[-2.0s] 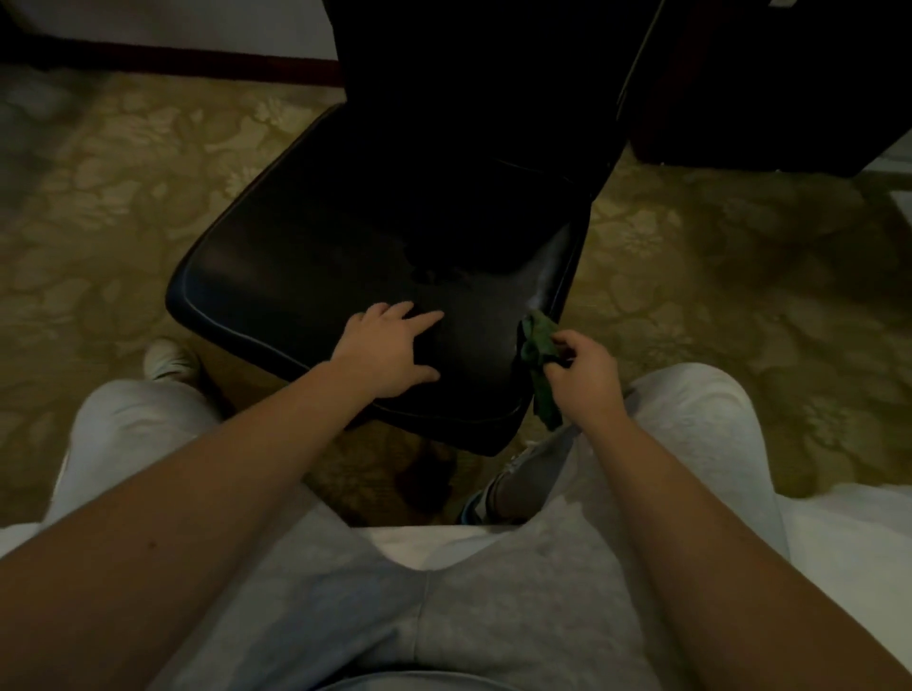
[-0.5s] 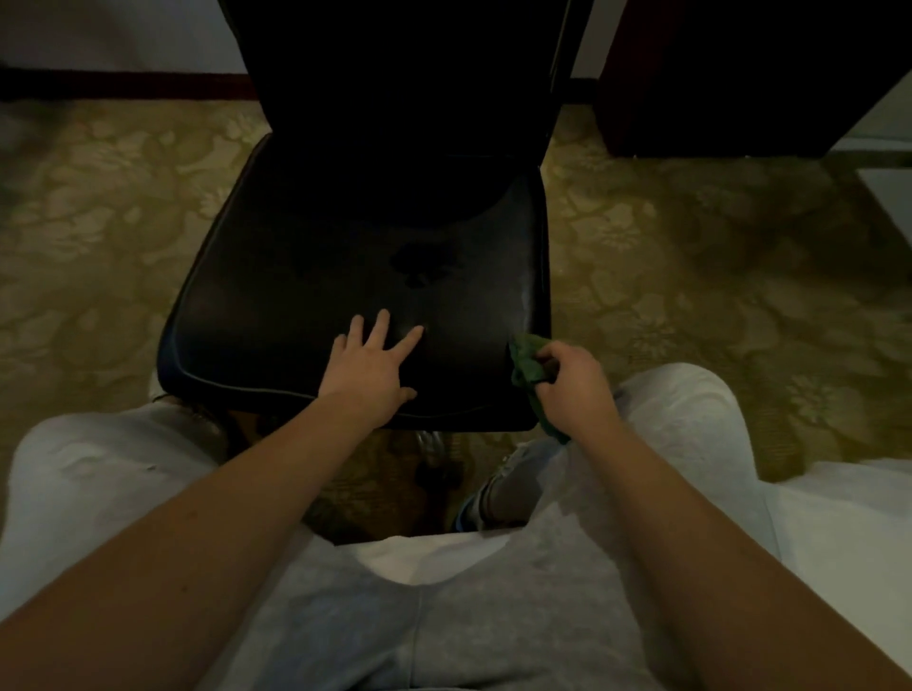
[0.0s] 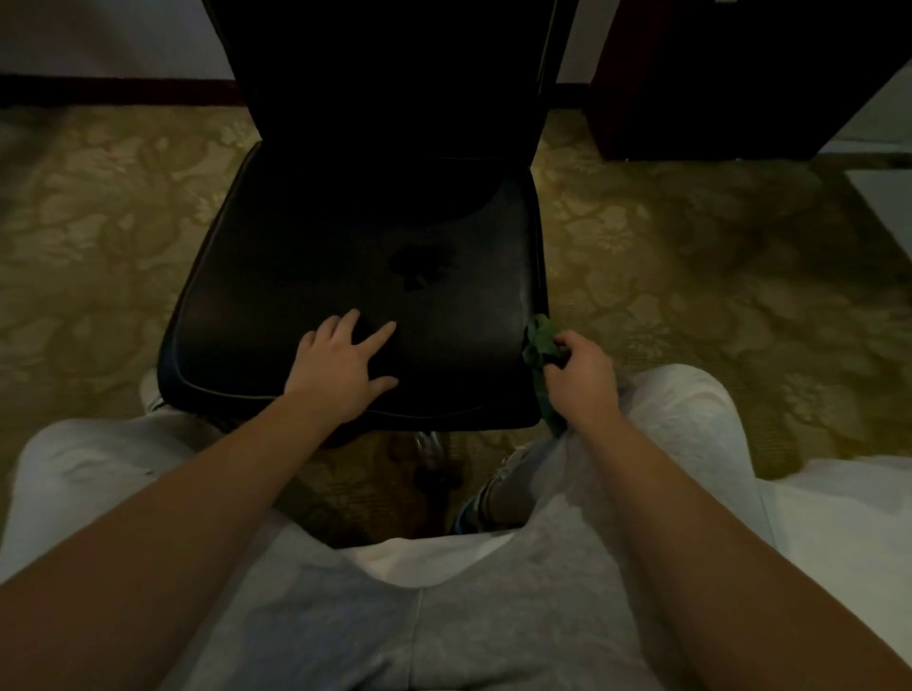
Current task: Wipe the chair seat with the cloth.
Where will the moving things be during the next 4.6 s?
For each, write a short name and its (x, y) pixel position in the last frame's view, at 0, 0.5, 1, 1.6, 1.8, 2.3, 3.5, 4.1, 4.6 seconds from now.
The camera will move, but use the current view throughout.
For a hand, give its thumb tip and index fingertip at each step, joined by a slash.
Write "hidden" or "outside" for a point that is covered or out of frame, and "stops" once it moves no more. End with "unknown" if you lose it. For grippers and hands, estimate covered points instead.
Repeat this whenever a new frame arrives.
left hand: (397, 378)/(391, 316) (407, 376)/(399, 314) (421, 376)/(416, 313) (410, 378)/(410, 314) (411, 378)/(410, 315) (412, 379)/(410, 316) (413, 385)/(405, 323) stops
right hand: (549, 365)/(550, 339) (552, 365)/(553, 335) (562, 365)/(561, 334) (544, 366)/(540, 347) (565, 354)/(564, 333) (542, 368)/(538, 346) (540, 369)/(543, 341) (534, 371)/(538, 343) (541, 363)/(545, 336)

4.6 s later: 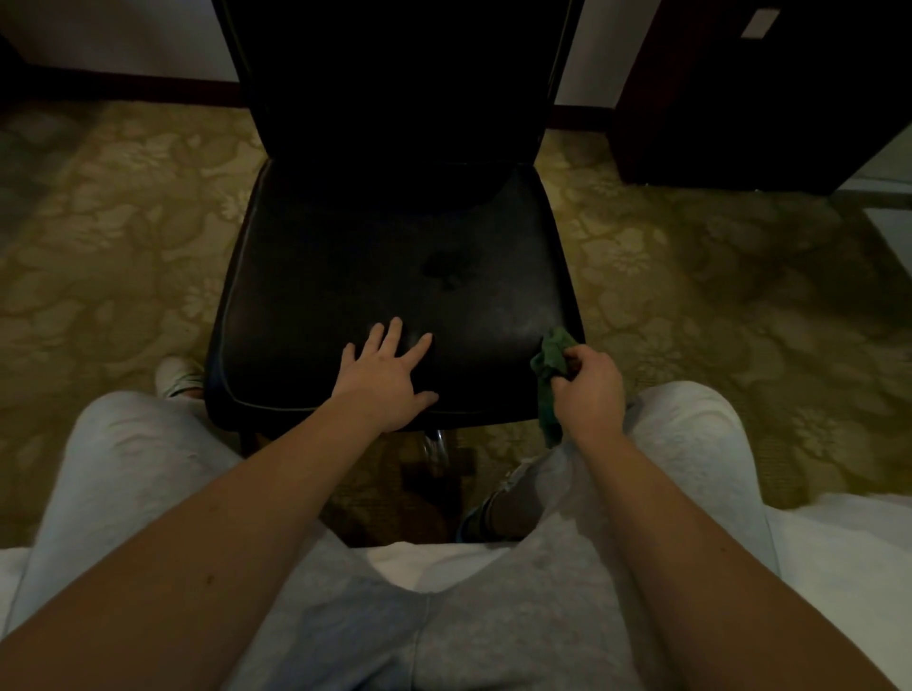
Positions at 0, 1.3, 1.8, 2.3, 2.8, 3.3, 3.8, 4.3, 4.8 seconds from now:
green cloth: (549, 375) (539, 370) (535, 370) (530, 372) (517, 378) (531, 373) (545, 369) (521, 374) (511, 374)
left hand: (436, 392)/(429, 327) (414, 379)/(410, 324) (423, 378)/(415, 324) (425, 380)/(418, 324) (426, 382)/(419, 323) (428, 385)/(420, 325) (414, 377)/(414, 319) (401, 373)/(406, 320) (385, 373)/(381, 322)
right hand: (558, 377)/(563, 351) (547, 373)/(553, 349) (545, 375)/(547, 351) (537, 373)/(542, 351) (525, 382)/(530, 362) (539, 376)/(543, 356) (555, 369)/(560, 352) (532, 373)/(537, 353) (521, 375)/(526, 357)

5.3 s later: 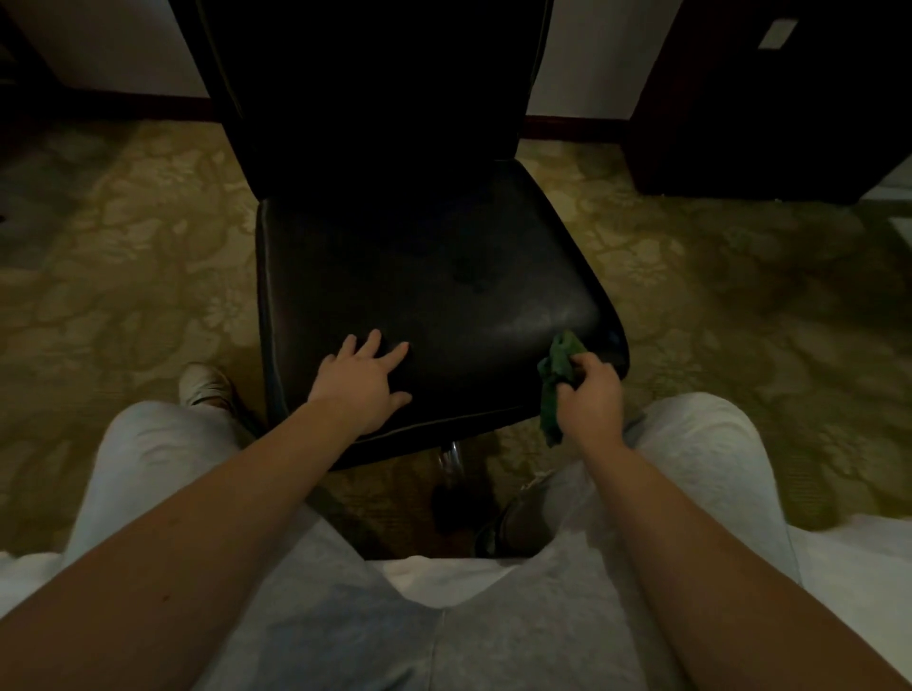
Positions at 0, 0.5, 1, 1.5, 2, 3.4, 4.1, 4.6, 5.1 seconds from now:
green cloth: (554, 379) (557, 378) (529, 387) (519, 390) (546, 381) (534, 379) (529, 383) (547, 377) (522, 389)
left hand: (410, 393)/(405, 336) (421, 396)/(415, 339) (423, 397)/(416, 338) (427, 395)/(419, 339) (430, 395)/(421, 339) (439, 393)/(426, 338) (432, 397)/(428, 341) (411, 402)/(407, 345) (418, 401)/(411, 344)
right hand: (567, 384)/(572, 359) (566, 379)/(572, 360) (538, 385)/(539, 366) (528, 393)/(529, 372) (557, 384)/(557, 362) (542, 378)/(547, 349) (539, 382)/(545, 351) (556, 376)/(563, 347) (533, 384)/(535, 352)

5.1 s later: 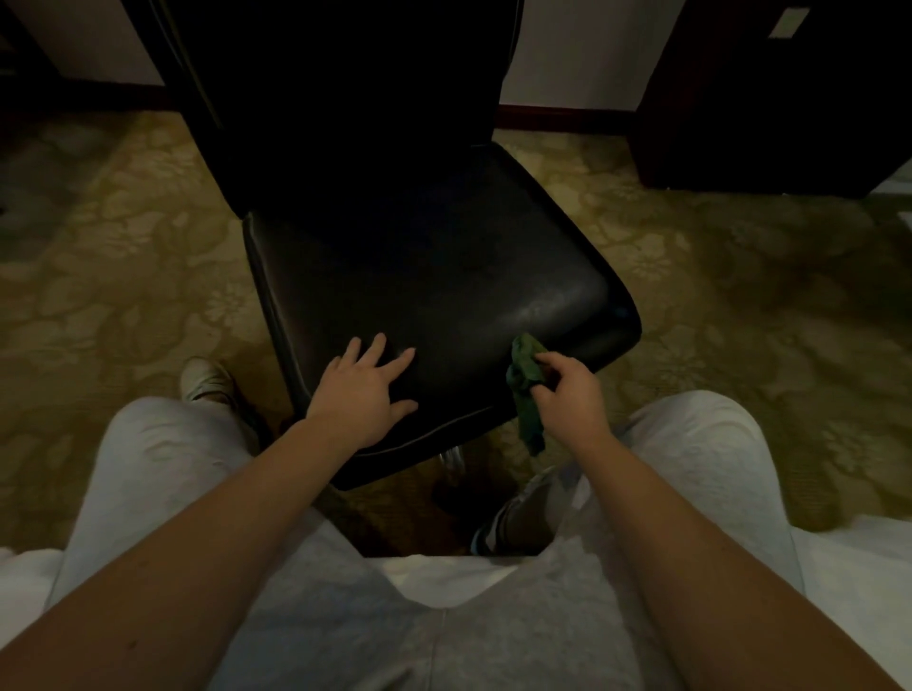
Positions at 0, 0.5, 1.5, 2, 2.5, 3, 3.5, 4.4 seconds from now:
green cloth: (524, 388) (517, 397) (543, 384) (533, 389) (496, 411) (517, 397) (538, 388) (540, 392)
black leather swivel chair: (405, 259) (398, 262) (397, 263) (398, 263) (399, 262) (398, 262) (394, 263) (384, 266)
left hand: (419, 399)/(412, 341) (437, 400)/(425, 342) (437, 401)/(426, 343) (432, 404)/(427, 344) (432, 407)/(429, 344) (418, 408)/(427, 347) (413, 413)/(430, 353) (415, 420)/(438, 360)
right hand: (536, 382)/(538, 350) (527, 399)/(526, 365) (553, 383)/(558, 353) (542, 386)/(544, 356) (506, 409)/(496, 380) (525, 392)/(525, 361) (550, 381)/(550, 352) (553, 387)/(550, 361)

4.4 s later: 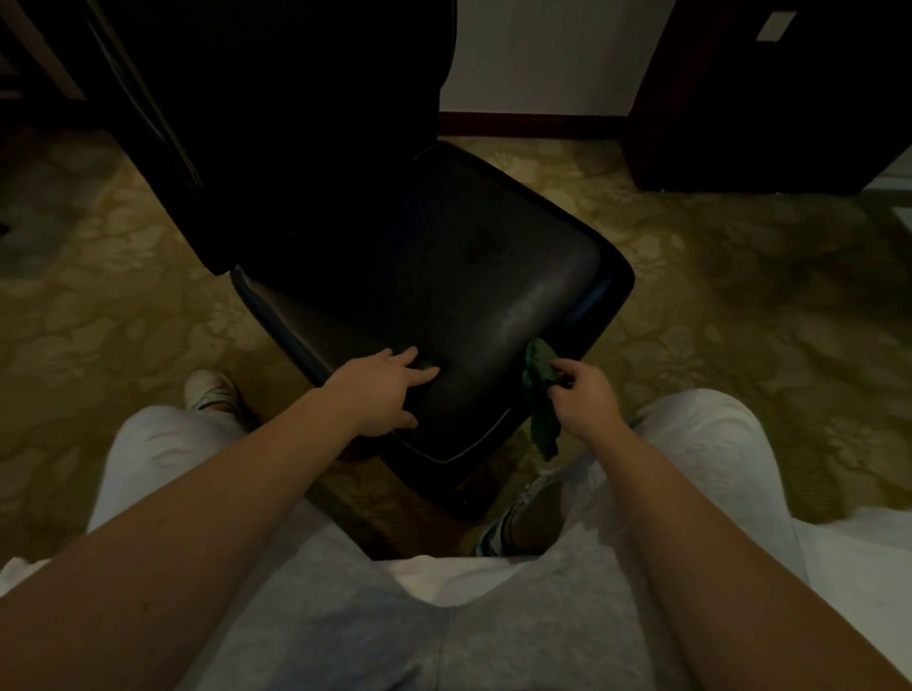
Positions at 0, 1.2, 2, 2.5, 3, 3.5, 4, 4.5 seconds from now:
green cloth: (540, 392) (543, 390) (540, 390) (532, 400) (514, 419) (528, 407) (541, 401) (543, 405)
left hand: (418, 422)/(439, 362) (432, 421)/(448, 360) (438, 418)/(451, 360) (435, 409)/(450, 363) (434, 409)/(453, 365) (431, 409)/(450, 371) (460, 407)/(463, 366) (460, 451)/(474, 366)
right hand: (552, 387)/(549, 361) (552, 385)/(546, 357) (552, 386)/(547, 358) (545, 393)/(534, 368) (525, 416)/(508, 390) (540, 404)/(530, 375) (551, 395)/(541, 369) (553, 396)/(542, 371)

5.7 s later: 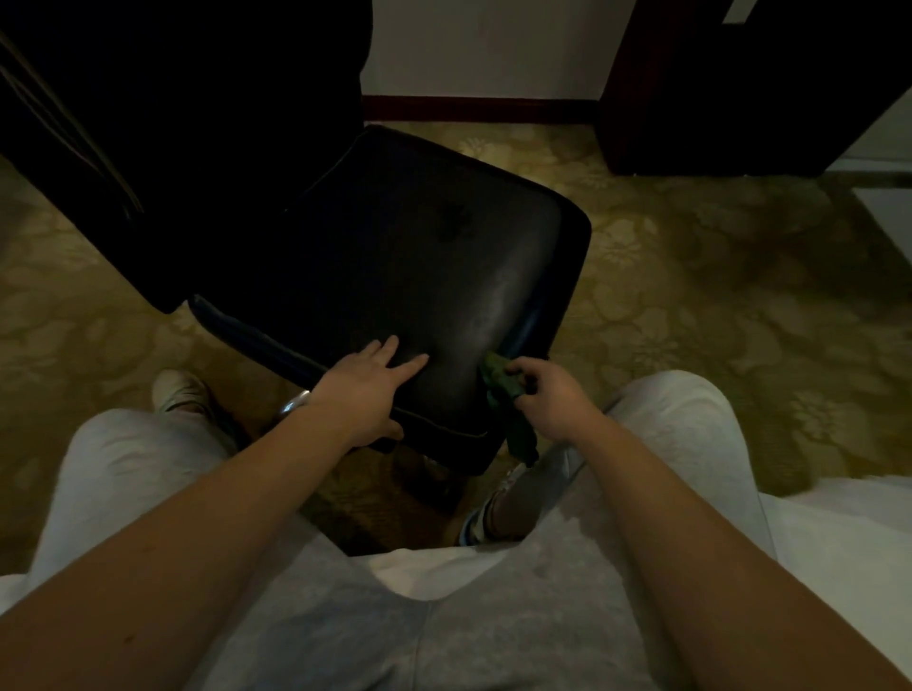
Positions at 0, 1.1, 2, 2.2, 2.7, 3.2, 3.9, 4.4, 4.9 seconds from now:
green cloth: (507, 400) (526, 387) (512, 398) (497, 411) (532, 389) (512, 394) (506, 388) (518, 379) (538, 368)
left hand: (408, 432)/(429, 348) (431, 434)/(431, 347) (418, 425)/(434, 352) (421, 422)/(436, 351) (416, 417)/(445, 355) (427, 414)/(452, 350) (417, 410)/(429, 345) (417, 406)/(424, 338) (393, 391)/(411, 333)
right hand: (518, 397)/(502, 369) (537, 379)/(529, 354) (520, 395)/(513, 369) (505, 406)/(496, 379) (537, 390)/(545, 356) (517, 392)/(521, 361) (508, 382)/(513, 363) (522, 376)/(528, 353) (548, 374)/(547, 352)

